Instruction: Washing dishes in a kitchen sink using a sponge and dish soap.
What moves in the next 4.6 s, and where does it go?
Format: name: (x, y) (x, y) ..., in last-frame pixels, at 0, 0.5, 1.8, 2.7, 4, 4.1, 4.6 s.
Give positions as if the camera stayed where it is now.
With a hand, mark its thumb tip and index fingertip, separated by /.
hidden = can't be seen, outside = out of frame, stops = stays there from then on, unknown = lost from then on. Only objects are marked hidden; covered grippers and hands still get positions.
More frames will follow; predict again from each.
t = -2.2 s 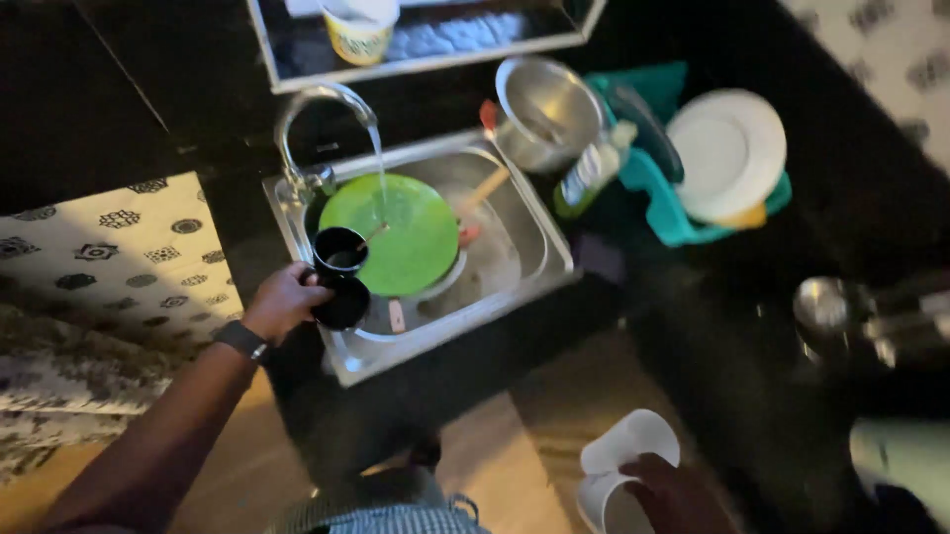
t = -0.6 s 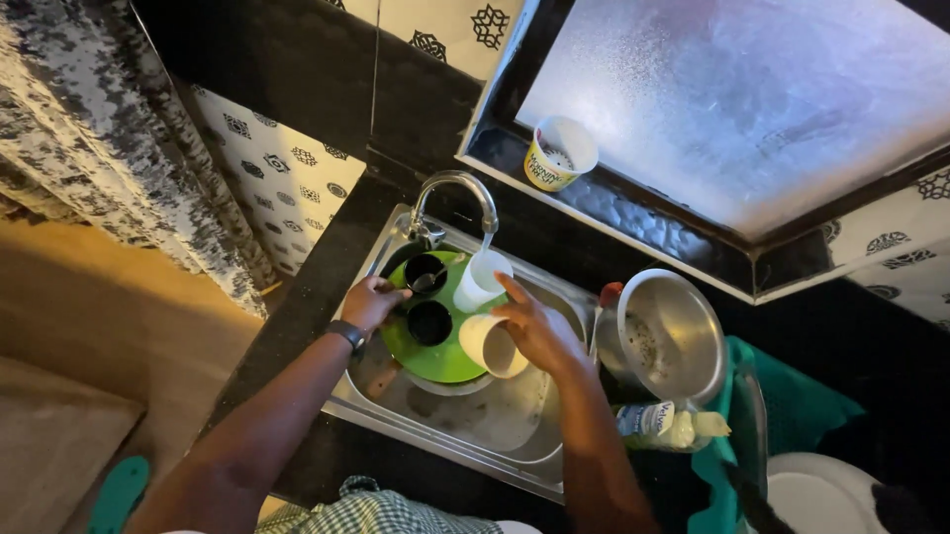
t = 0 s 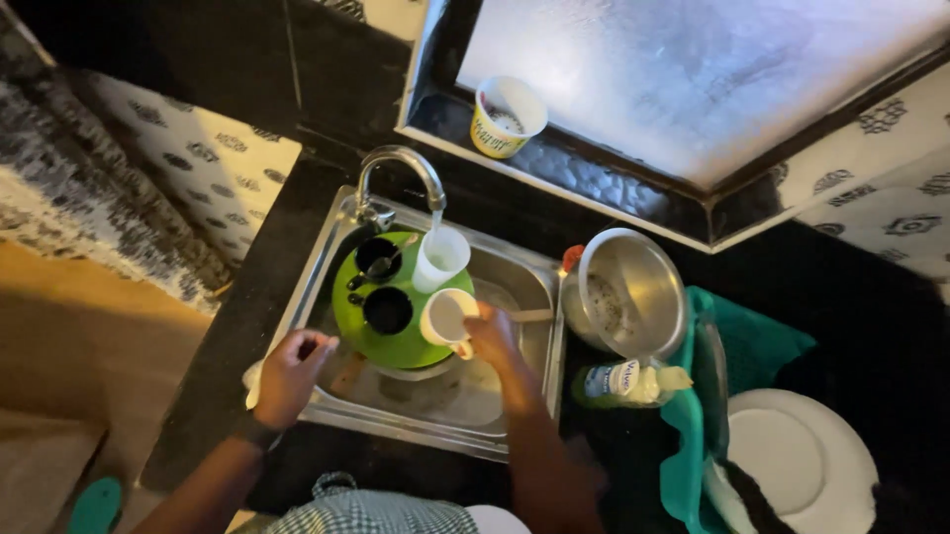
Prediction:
purple sponge: (577, 476) (577, 476) (359, 385) (387, 385) (381, 394) (380, 387) (398, 370)
green dish soap bottle: (623, 384) (623, 384) (623, 384) (462, 389) (576, 383) (620, 392) (657, 414)
left hand: (333, 343)/(328, 345) (306, 367)/(302, 371) (356, 415)/(374, 384) (332, 384)/(376, 388) (360, 383)/(363, 374) (374, 385)/(366, 374) (388, 374)/(384, 366)
right hand: (468, 321)/(463, 311) (493, 340)/(491, 337) (593, 424)/(644, 430) (494, 419)/(481, 389) (530, 415)/(568, 386) (579, 409)/(616, 396) (637, 438)/(685, 444)

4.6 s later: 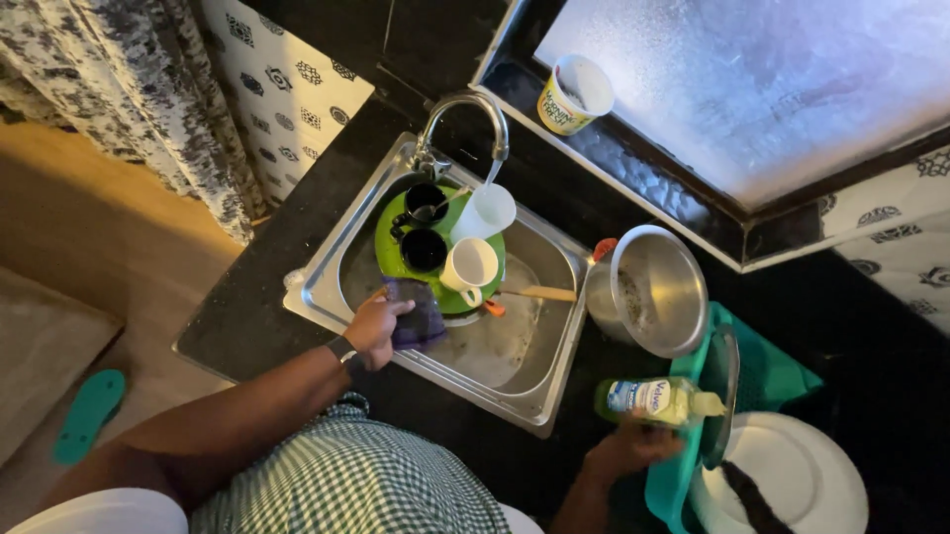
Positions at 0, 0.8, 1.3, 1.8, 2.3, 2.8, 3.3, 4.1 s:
black mug: (423, 249) (423, 249) (404, 243) (418, 233) (441, 218) (451, 203) (441, 212) (422, 235)
purple sponge: (414, 313) (426, 222) (422, 220) (415, 228) hidden hidden hidden hidden
left hand: (413, 302)/(411, 294) (372, 257)/(376, 261) (399, 223)/(399, 240) (395, 235)/(408, 235) (444, 188)/(445, 200) (462, 172)/(466, 183) (450, 181)/(451, 191) (436, 197)/(443, 211)
right hand: (632, 409)/(676, 424) (429, 252)/(430, 229) (402, 245)/(401, 232) (394, 274)/(398, 247) (432, 243)/(427, 236) (443, 232)/(439, 234) (432, 240)/(428, 226) (406, 240)/(418, 230)

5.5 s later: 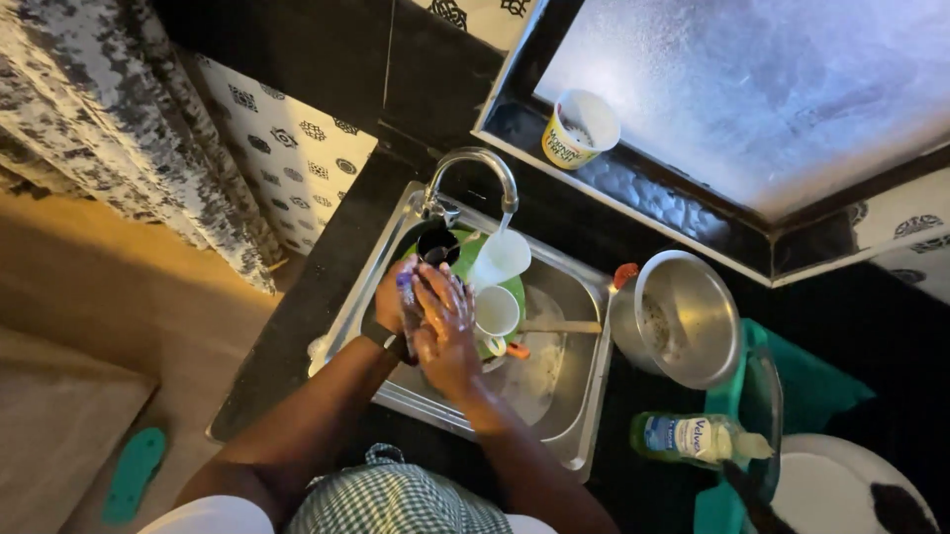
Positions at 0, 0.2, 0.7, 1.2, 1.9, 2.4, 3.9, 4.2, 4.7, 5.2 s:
black mug: (416, 297) (434, 298) (463, 274) (443, 279) (436, 288) (442, 294) hidden hidden hidden hidden
white plastic tumbler: (500, 258) (500, 258) (500, 258) (500, 258) (496, 256) (521, 238) (449, 289) (449, 267) (440, 268) (432, 283)
purple sponge: (407, 288) (445, 273) (494, 271) (469, 273) (503, 275) (543, 255) hidden hidden hidden hidden
left hand: (420, 276)/(419, 265) (422, 262)/(428, 270) (466, 273)/(477, 279) (455, 311)/(454, 291) (446, 304)/(443, 309) (435, 310)/(442, 311) (440, 250)/(414, 236) (457, 237)/(437, 221) (428, 254)/(439, 247) (391, 249)/(440, 251)
right hand: (431, 309)/(423, 289) (458, 288)/(450, 270) (488, 279)/(506, 260) (451, 284)/(481, 265) (505, 284)/(506, 253) (548, 264)/(556, 246) (418, 352)/(421, 308) (431, 299)/(449, 267) (433, 321)/(433, 305) (472, 280)/(473, 270)

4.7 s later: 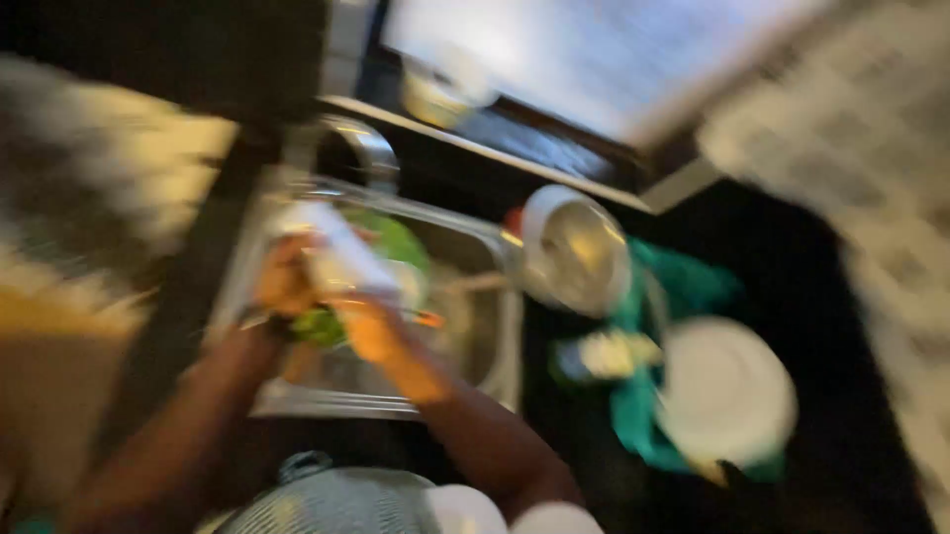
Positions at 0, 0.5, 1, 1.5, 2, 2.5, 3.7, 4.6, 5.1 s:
white plastic tumbler: (338, 252) (338, 266) (354, 275) (358, 255) (368, 269) (369, 224) (349, 215) (368, 198) (390, 197)
purple sponge: hidden hidden (335, 239) (327, 311) (404, 259) (325, 277) (528, 328) hidden hidden
left hand: (319, 240)/(332, 231) (266, 240)/(325, 232) (335, 251)/(339, 223) (345, 232)/(378, 226) (332, 245)/(342, 263) (276, 237)/(368, 231) (297, 204)/(324, 214) (339, 191)/(348, 186) (299, 293)/(303, 279)
right hand: (345, 307)/(341, 292) (373, 256)/(372, 245) (374, 276)/(350, 250) (352, 301)/(332, 283) (352, 287)/(394, 247) (325, 307)/(325, 272) (533, 341)/(532, 321) (377, 239)/(385, 183) (383, 237)/(395, 181)

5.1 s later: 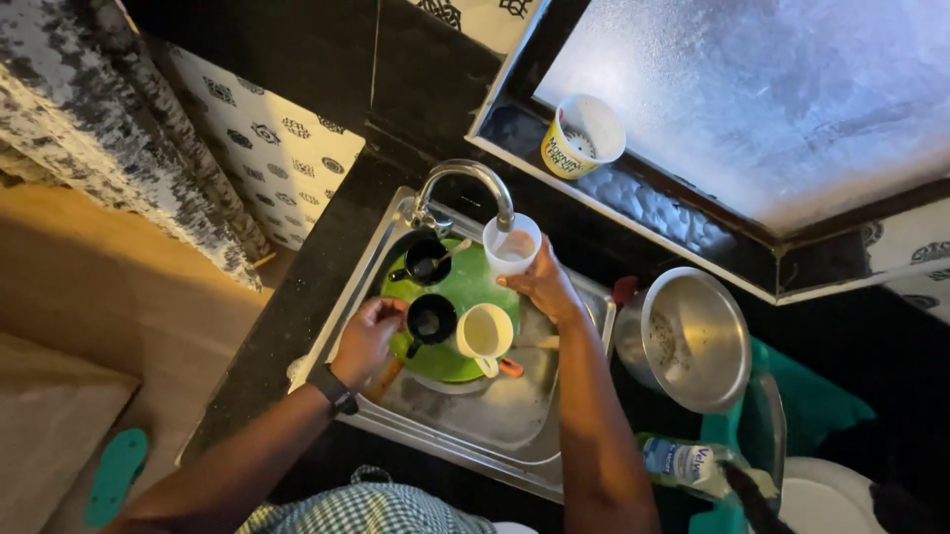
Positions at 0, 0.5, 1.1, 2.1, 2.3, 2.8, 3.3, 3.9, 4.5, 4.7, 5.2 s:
black mug: (430, 319) (433, 325) (442, 322) (434, 290) (435, 289) (432, 288) (468, 269) (483, 254) (513, 267) (509, 251) (497, 243)
white plastic tumbler: (511, 248) (514, 249) (503, 274) (498, 274) (514, 251) (509, 273) (537, 297) (577, 302) (873, 431) (858, 429) (822, 424)
left hand: (399, 319)/(405, 306) (417, 364)/(399, 320) (431, 341)/(449, 297) (455, 315)/(435, 261) (453, 315)/(434, 260) (457, 306)/(429, 258) (483, 244)/(478, 249) (484, 226)/(483, 235) (521, 262)/(513, 234) (528, 258)/(505, 229) (520, 249)/(494, 214)
right hand: (492, 283)/(516, 228) (484, 272)/(510, 228) (507, 254)/(495, 260) (500, 280)/(504, 251) (502, 290)/(524, 228) (505, 282)/(516, 229) (538, 289)/(530, 260) (593, 299)/(593, 266) (871, 431)/(864, 417) (798, 392)/(815, 385) (846, 377)/(866, 362)

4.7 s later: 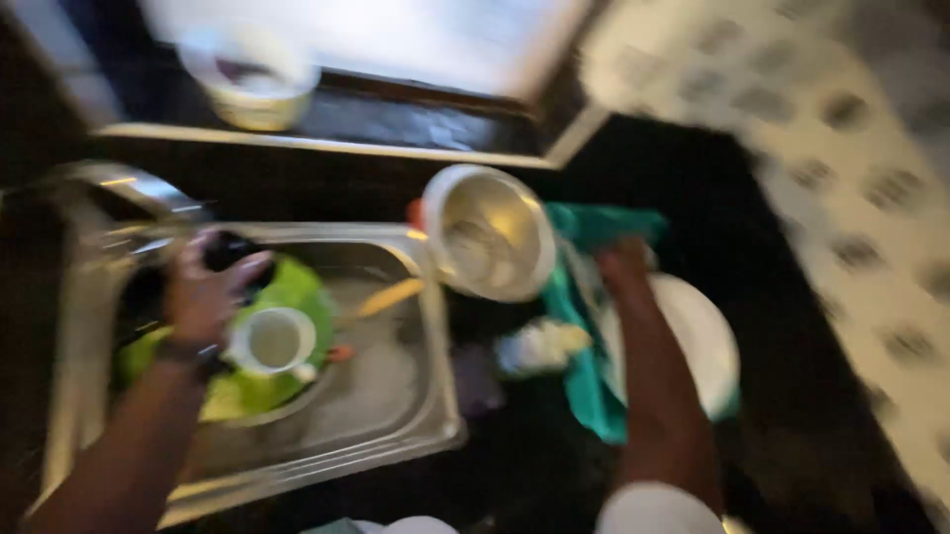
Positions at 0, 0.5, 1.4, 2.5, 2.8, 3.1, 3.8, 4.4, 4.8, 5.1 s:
black mug: (237, 260) (220, 256) (203, 270) (220, 272) (220, 267) (239, 282) (633, 203) hidden hidden hidden
white plastic tumbler: (634, 262) (611, 273) stops
white mug: (273, 341) (273, 341) (273, 341) (273, 341) (273, 341) (273, 341) (270, 345) (262, 342) (233, 271) (230, 263)
left hand: (265, 256)/(225, 235) (254, 250)/(198, 225) (142, 264)/(146, 245) (190, 245)/(185, 236) (211, 246)/(199, 230) (222, 264)/(231, 246) (275, 343)/(247, 328) (244, 352)/(233, 309) (218, 303)/(212, 240) (205, 291)/(213, 233)
right hand: (597, 247)/(610, 233) (614, 220)/(623, 200) (222, 249)/(221, 252) (243, 261)/(232, 234) (236, 298)/(213, 238) (233, 315)/(231, 273) (608, 195)/(640, 178) (576, 247)/(581, 238) (608, 246)/(621, 231) (618, 220)/(645, 203)

